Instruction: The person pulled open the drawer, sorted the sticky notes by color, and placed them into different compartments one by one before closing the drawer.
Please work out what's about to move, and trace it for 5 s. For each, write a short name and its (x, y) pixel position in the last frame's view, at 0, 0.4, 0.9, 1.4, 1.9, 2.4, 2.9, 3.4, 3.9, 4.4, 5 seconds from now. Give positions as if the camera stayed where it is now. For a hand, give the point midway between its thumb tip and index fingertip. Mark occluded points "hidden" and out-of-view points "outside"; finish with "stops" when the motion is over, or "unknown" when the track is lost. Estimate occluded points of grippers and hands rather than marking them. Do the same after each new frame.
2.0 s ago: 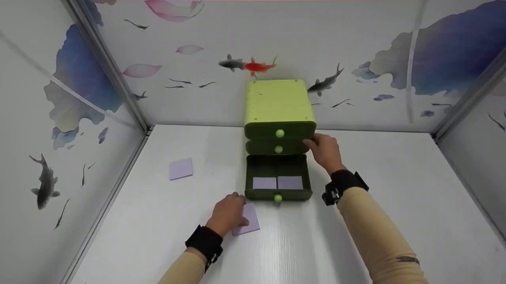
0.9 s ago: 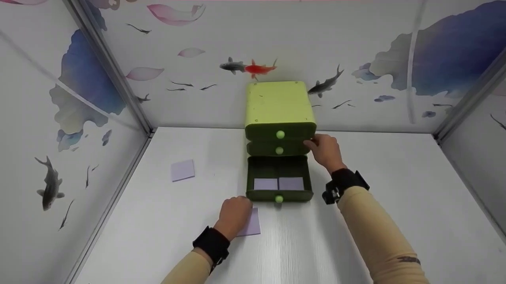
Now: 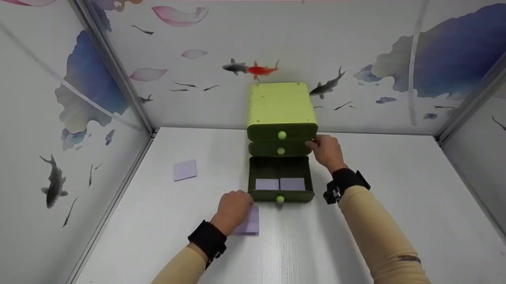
purple sticky note pad: (247, 220) (249, 212) (253, 194) (265, 176) (269, 176) (269, 182) stops
left hand: (252, 205) (253, 197) (258, 180) (268, 164) (272, 166) (272, 174) (273, 177) (272, 179) (273, 175) (258, 175) (211, 174)

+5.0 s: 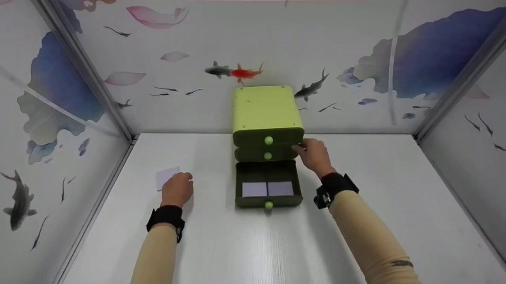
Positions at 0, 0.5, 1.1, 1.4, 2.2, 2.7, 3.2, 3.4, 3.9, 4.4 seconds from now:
purple sticky note pad: (168, 178) (168, 178) (175, 184) (178, 186) (183, 195) (185, 195) (186, 197) (187, 197) (188, 188) (196, 174)
left hand: (197, 182) (184, 189) (187, 191) (186, 190) (189, 193) (190, 194) (188, 186) (188, 185) (192, 177) (201, 165)

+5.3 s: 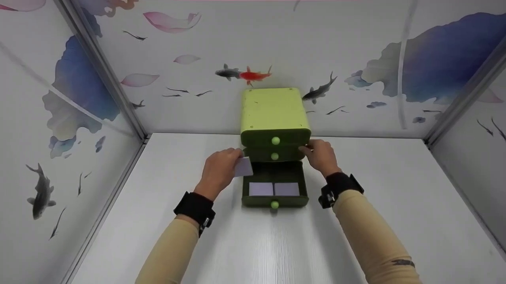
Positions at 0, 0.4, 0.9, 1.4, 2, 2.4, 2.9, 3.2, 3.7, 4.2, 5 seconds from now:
purple sticky note pad: (240, 166) (255, 173) (259, 180) (263, 183) stops
left hand: (244, 160) (260, 166) (263, 172) (266, 176) (268, 181) (267, 183) (268, 182) (267, 177) (254, 167) (240, 143) (248, 132)
right hand: (303, 148) (303, 148) (303, 148) (304, 149) (304, 149) (304, 149) (303, 148) (304, 148) (315, 152) (316, 175) (281, 220)

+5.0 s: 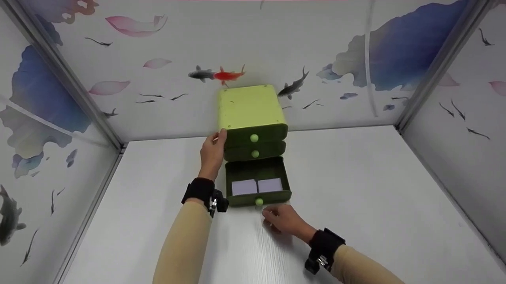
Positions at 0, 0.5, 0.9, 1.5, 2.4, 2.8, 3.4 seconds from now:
dark green drawer with round knob: (258, 183) (257, 183) (257, 181) (256, 175) (255, 167) stops
right hand: (266, 216) (260, 206) (260, 205) (259, 193) (257, 175) stops

